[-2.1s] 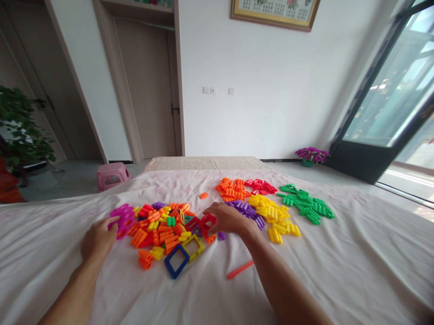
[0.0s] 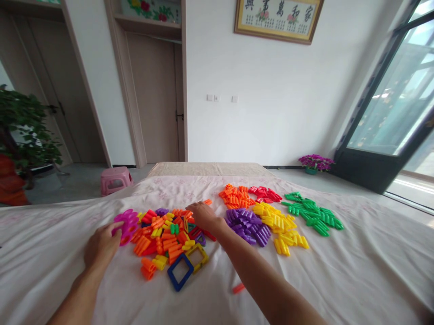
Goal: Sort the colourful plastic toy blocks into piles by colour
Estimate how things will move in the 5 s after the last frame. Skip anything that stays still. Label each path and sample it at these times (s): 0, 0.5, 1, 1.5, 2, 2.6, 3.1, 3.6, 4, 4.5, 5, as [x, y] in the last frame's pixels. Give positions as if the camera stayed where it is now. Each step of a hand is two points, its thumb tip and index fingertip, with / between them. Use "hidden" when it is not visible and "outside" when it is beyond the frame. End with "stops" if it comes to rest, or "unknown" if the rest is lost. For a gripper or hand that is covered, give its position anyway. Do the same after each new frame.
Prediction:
orange ridged block: [191, 216] [209, 202] hidden hidden hidden hidden hidden hidden hidden hidden hidden
orange ridged block: hidden [196, 223] [196, 223] [194, 221] [228, 188] hidden hidden hidden hidden hidden hidden
orange ridged block: [186, 213] [186, 213] [186, 213] [186, 213] [186, 213] [186, 213] [186, 213] [194, 205] [201, 200] hidden hidden
right hand: [195, 215]/[187, 211] [213, 202]/[212, 200] [213, 202]/[209, 200] [196, 220]/[195, 219] [230, 189]/[227, 188] [213, 205]/[209, 204] [215, 196]/[209, 192] [182, 215]/[173, 213] [209, 203]/[201, 198] [211, 202]/[206, 198] [190, 229]/[184, 225]

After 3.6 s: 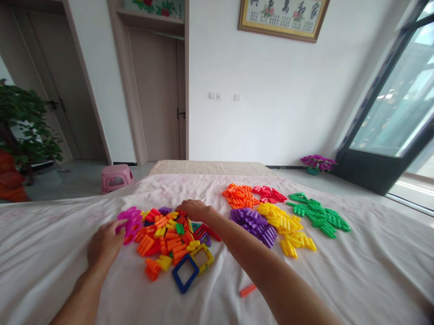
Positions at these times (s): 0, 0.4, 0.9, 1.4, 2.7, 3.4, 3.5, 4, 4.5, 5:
red square tile stack: [214, 234] [214, 234] [214, 234] [214, 234] [218, 230] [215, 231] [214, 228] [200, 231] [206, 220] [212, 213]
left hand: [122, 226]/[125, 222] [123, 226]/[125, 222] [122, 226]/[125, 222] [122, 226]/[125, 222] [122, 227]/[125, 222] [122, 228]/[124, 222] [122, 219]/[120, 212] [202, 232]/[203, 225] [186, 220]/[186, 214] [125, 219]/[121, 216]
right hand: [185, 215]/[176, 213] [212, 203]/[204, 197] [216, 202]/[210, 197] [194, 230]/[188, 225] [218, 232]/[213, 213] [215, 238]/[214, 219] [214, 234]/[214, 212] [201, 238]/[194, 211] [205, 226]/[203, 201] unknown

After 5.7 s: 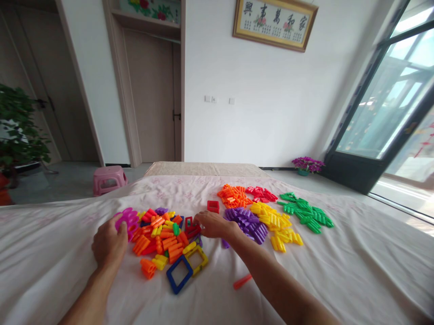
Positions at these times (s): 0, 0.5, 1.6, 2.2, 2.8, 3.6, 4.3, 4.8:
red magnetic tile bunch: [193, 227] [194, 224] [183, 219] [184, 217] [169, 213] [177, 218] [177, 216] [172, 212]
left hand: [123, 220]/[119, 215] [146, 220]/[152, 212] [184, 220]/[183, 216] [183, 220]/[184, 214] [175, 215]/[173, 214] [182, 222]/[181, 215] [181, 220]/[181, 214] [174, 215]/[173, 213]
right hand: [202, 231]/[195, 227] [200, 232]/[197, 224] [182, 232]/[182, 226] [191, 227]/[187, 221] [199, 221]/[190, 213] [193, 224]/[190, 220] [186, 220]/[184, 214] [188, 219]/[186, 217]

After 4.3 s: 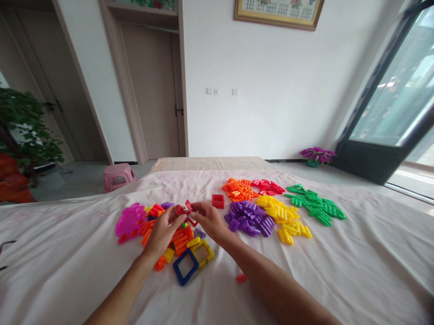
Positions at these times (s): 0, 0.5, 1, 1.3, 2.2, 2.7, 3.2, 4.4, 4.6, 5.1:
red magnetic tile bunch: [181, 210] [176, 207] [174, 208] [174, 209] [177, 214] [176, 212] [176, 211] [198, 198] [199, 198] [202, 201]
left hand: [186, 214]/[185, 209] [178, 210]/[178, 208] unknown
right hand: [190, 214]/[189, 209] [193, 213]/[191, 211] [195, 221]/[196, 213] [195, 219]/[193, 210] [186, 210]/[182, 214] [187, 210]/[182, 207] [184, 219]/[178, 208] [203, 204]/[200, 199] [203, 202]/[202, 200] [186, 213]/[187, 210]

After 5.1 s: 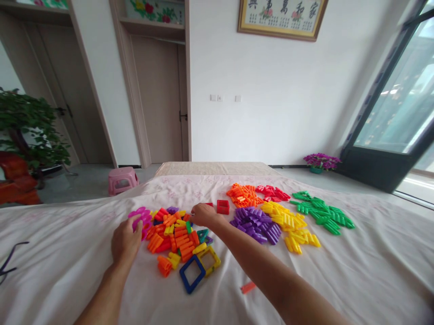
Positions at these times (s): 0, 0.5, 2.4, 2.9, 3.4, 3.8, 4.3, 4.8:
small blue square tile: [191, 219] [187, 216] [218, 223] stops
orange ridged block: [195, 238] [195, 238] [214, 203] [239, 196] hidden hidden hidden hidden
teal triangle tile: [202, 235] [202, 235] [202, 235] [202, 235] [201, 235] [210, 217] [206, 214] [204, 216]
purple triangle tile: [209, 240] [209, 240] [209, 240] [209, 240] [210, 231] [211, 224] [209, 227] [208, 227]
left hand: [140, 221]/[139, 217] [151, 216]/[152, 211] [165, 211]/[165, 210] [142, 221]/[140, 218] [145, 223]/[143, 220] stops
right hand: [192, 219]/[192, 215] [192, 216]/[189, 211] [218, 208]/[214, 206] [240, 200]/[236, 193] [202, 238]/[203, 236] [214, 220]/[213, 220] [208, 216]/[208, 219] [209, 217]/[208, 220]

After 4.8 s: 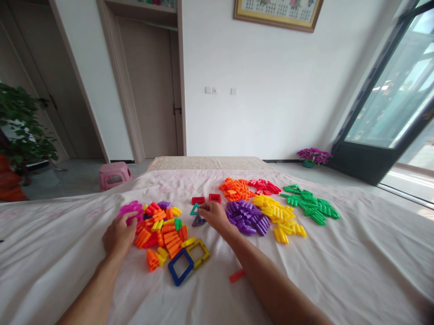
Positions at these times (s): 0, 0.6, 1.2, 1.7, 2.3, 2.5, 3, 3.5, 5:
purple triangle tile: [198, 220] [196, 224] [193, 229] stops
small green block: [178, 224] [178, 224] [189, 211] [182, 217] [171, 211] [173, 212] [184, 214] [198, 209] [310, 210]
small orange block: [184, 232] [182, 233] [194, 219] [191, 215] [232, 189] hidden hidden hidden hidden
left hand: [135, 217]/[135, 214] [135, 217]/[136, 214] [137, 214]/[137, 210] [179, 216]/[179, 209] [167, 211]/[166, 208] [170, 211]/[169, 207] [180, 217]/[181, 210] [139, 209]/[140, 204] unknown
right hand: [200, 211]/[198, 214] [184, 227]/[186, 223] [195, 218]/[194, 217] [189, 221]/[187, 218] [228, 192]/[229, 184] [226, 194]/[223, 186] [187, 218]/[184, 217] [203, 210]/[201, 212] [304, 214]/[319, 209]

